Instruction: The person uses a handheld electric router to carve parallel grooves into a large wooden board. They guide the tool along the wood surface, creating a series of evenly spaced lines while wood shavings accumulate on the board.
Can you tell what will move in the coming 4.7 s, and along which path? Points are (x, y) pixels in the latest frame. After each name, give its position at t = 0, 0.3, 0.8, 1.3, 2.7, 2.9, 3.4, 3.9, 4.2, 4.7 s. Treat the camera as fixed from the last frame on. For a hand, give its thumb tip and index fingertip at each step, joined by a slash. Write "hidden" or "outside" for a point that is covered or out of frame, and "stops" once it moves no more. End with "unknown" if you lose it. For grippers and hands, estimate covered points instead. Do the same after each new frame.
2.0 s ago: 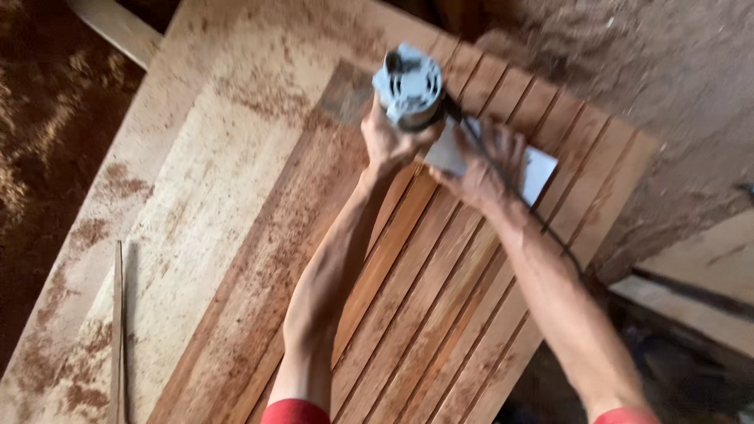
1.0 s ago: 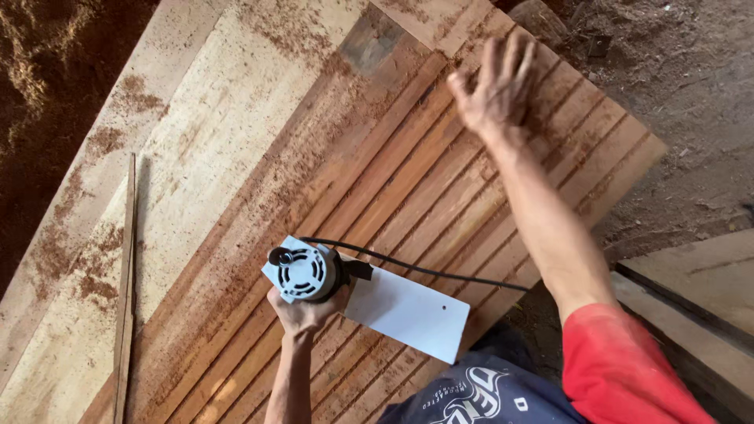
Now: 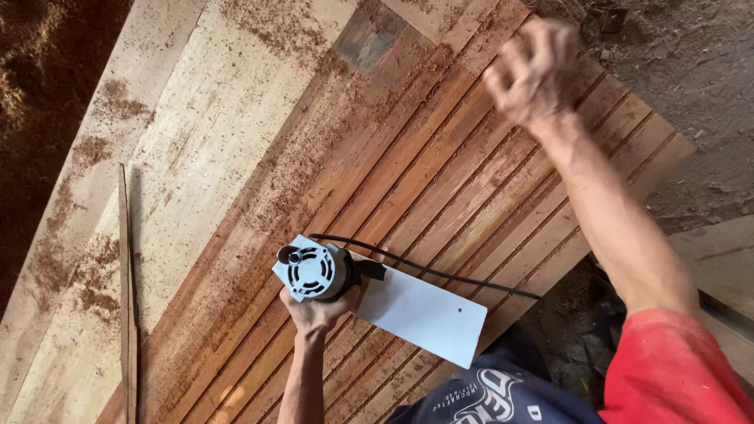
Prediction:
handheld electric router with white guide plate: (320, 272) (319, 273) (334, 263) (349, 251) (342, 239) (343, 211) (344, 175) (346, 174) (344, 173) (352, 166)
left hand: (313, 274)/(320, 252) (304, 271)/(318, 247) (322, 267)/(335, 243) (356, 263)/(350, 235) (364, 254)/(330, 210) (367, 236)/(341, 194) (377, 204)/(357, 168) (378, 201)/(359, 162) (375, 201)/(355, 159) (381, 193)/(367, 161)
right hand: (495, 65)/(511, 63) (421, 166)/(429, 154) (394, 153)/(401, 141) (513, 202)/(519, 165) (386, 285)/(418, 230) (391, 283)/(413, 227) (402, 253)/(421, 203) (402, 244)/(419, 198) stops

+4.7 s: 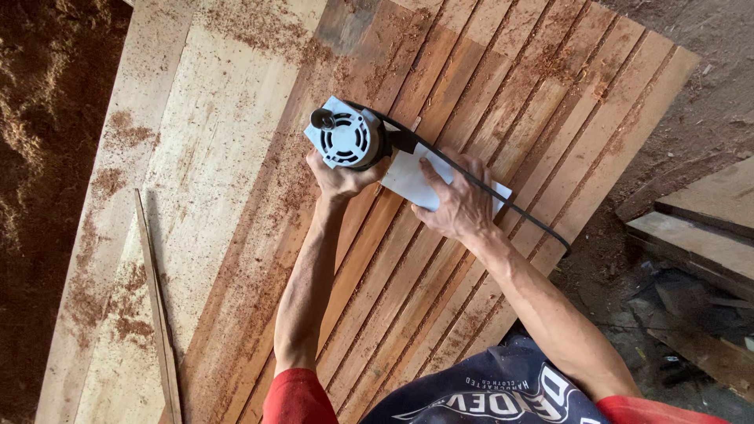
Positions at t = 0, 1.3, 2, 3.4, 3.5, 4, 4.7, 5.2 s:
handheld electric router with white guide plate: (353, 140) (369, 132) (369, 130) (418, 18) (421, 13) (416, 19) outside outside
left hand: (386, 158)/(366, 129) (392, 152)/(358, 116) (395, 147)/(364, 116) (442, 42)/outside (445, 45)/outside (443, 46)/(415, 10) (460, 5)/outside outside
right hand: (418, 211)/(424, 161) (416, 195)/(427, 152) (401, 184)/(422, 141) (441, 111)/(472, 58) (440, 111)/(470, 57) (442, 108)/(466, 57) (455, 83)/(484, 27) (469, 55)/(502, 2)

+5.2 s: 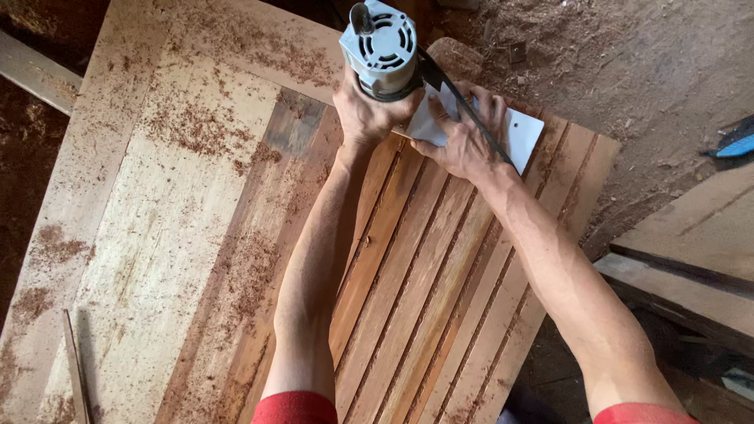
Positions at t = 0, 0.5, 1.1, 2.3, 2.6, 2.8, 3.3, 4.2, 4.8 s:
handheld electric router with white guide plate: (386, 57) (396, 38) (405, 13) (479, 393) outside outside outside outside outside
left hand: (417, 88)/(374, 46) (428, 66)/(384, 24) (434, 48)/outside outside/(441, 414) outside outside outside outside outside
right hand: (413, 149)/(437, 102) (422, 135)/(445, 86) (427, 116)/(451, 70) (507, 378)/(453, 342) outside outside outside outside outside

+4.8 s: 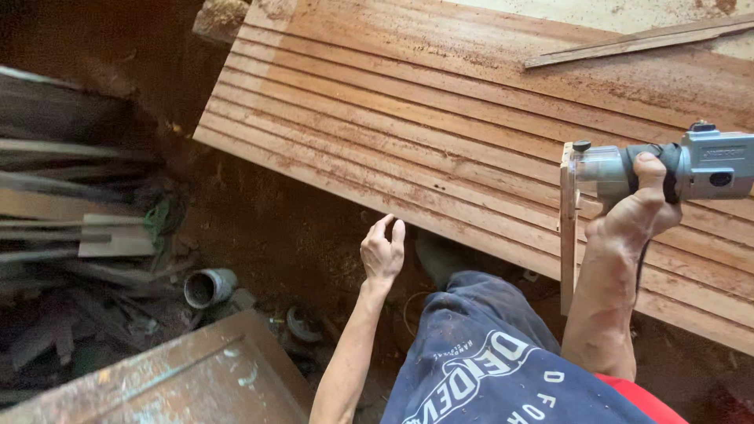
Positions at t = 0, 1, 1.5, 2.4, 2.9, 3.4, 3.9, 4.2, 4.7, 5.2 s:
handheld electric router with white guide plate: (660, 171) (467, 151) (277, 12) (204, 20) (197, 20) (249, 19) (274, 43) (265, 32) (259, 28) outside
left hand: (399, 220)/(390, 213) (337, 126)/(340, 111) outside (215, 41)/(231, 32) (203, 50)/(212, 32) (253, 47)/(269, 24) (305, 50)/(323, 50) (295, 40)/(305, 44) (223, 16)/(291, 7) outside
right hand: (645, 159)/(656, 153) (474, 134)/(491, 144) (252, 14)/(285, 22) (217, 29)/(241, 43) (217, 37)/(243, 49) (264, 55)/(284, 47) (273, 25)/(289, 54) (256, 7)/(274, 39) (252, 14)/(269, 43) outside

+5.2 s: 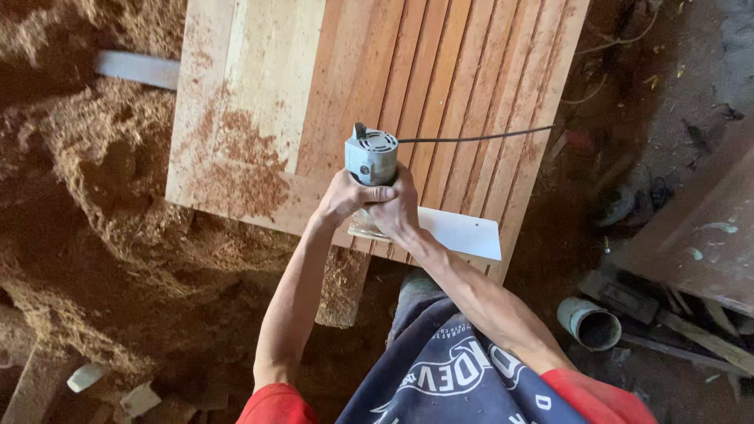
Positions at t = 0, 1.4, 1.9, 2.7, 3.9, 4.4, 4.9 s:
handheld electric router with white guide plate: (372, 167) (320, 251) (318, 267) (318, 267) (322, 257) (323, 254) (325, 247)
left hand: (393, 197)/(386, 174) (338, 263)/(319, 232) (337, 276)/(319, 247) (336, 274)/(318, 246) (338, 267)/(317, 238) (341, 264)/(317, 235) (344, 255)/(323, 229)
right hand: (362, 196)/(382, 165) (381, 274)/(385, 237) (379, 284)/(383, 247) (379, 283)/(380, 247) (357, 274)/(363, 241) (350, 268)/(353, 235) (349, 258)/(354, 226)

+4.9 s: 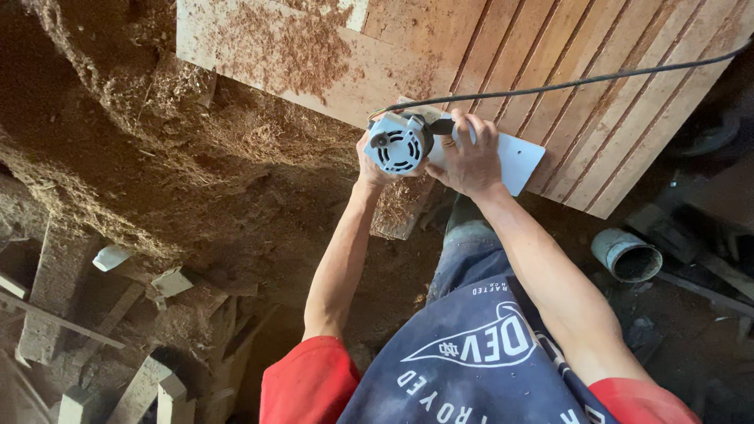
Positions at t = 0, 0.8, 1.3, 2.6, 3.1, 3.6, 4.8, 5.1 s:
handheld electric router with white guide plate: (399, 145) (405, 132) (411, 128) (415, 120) (427, 89) (433, 81) (433, 73) (434, 69)
left hand: (428, 158)/(404, 120) (432, 155)/(383, 133) (440, 137)/(419, 139) (448, 128)/(422, 134) (459, 104)/(402, 147) (461, 94)/(379, 131) (447, 103)/(404, 68) (436, 105)/(405, 60)
right hand: (425, 163)/(442, 120) (432, 160)/(447, 113) (438, 147)/(448, 112) (443, 141)/(450, 98) (455, 110)/(460, 68) (457, 100)/(467, 54) (451, 105)/(469, 48) (451, 101)/(465, 42)

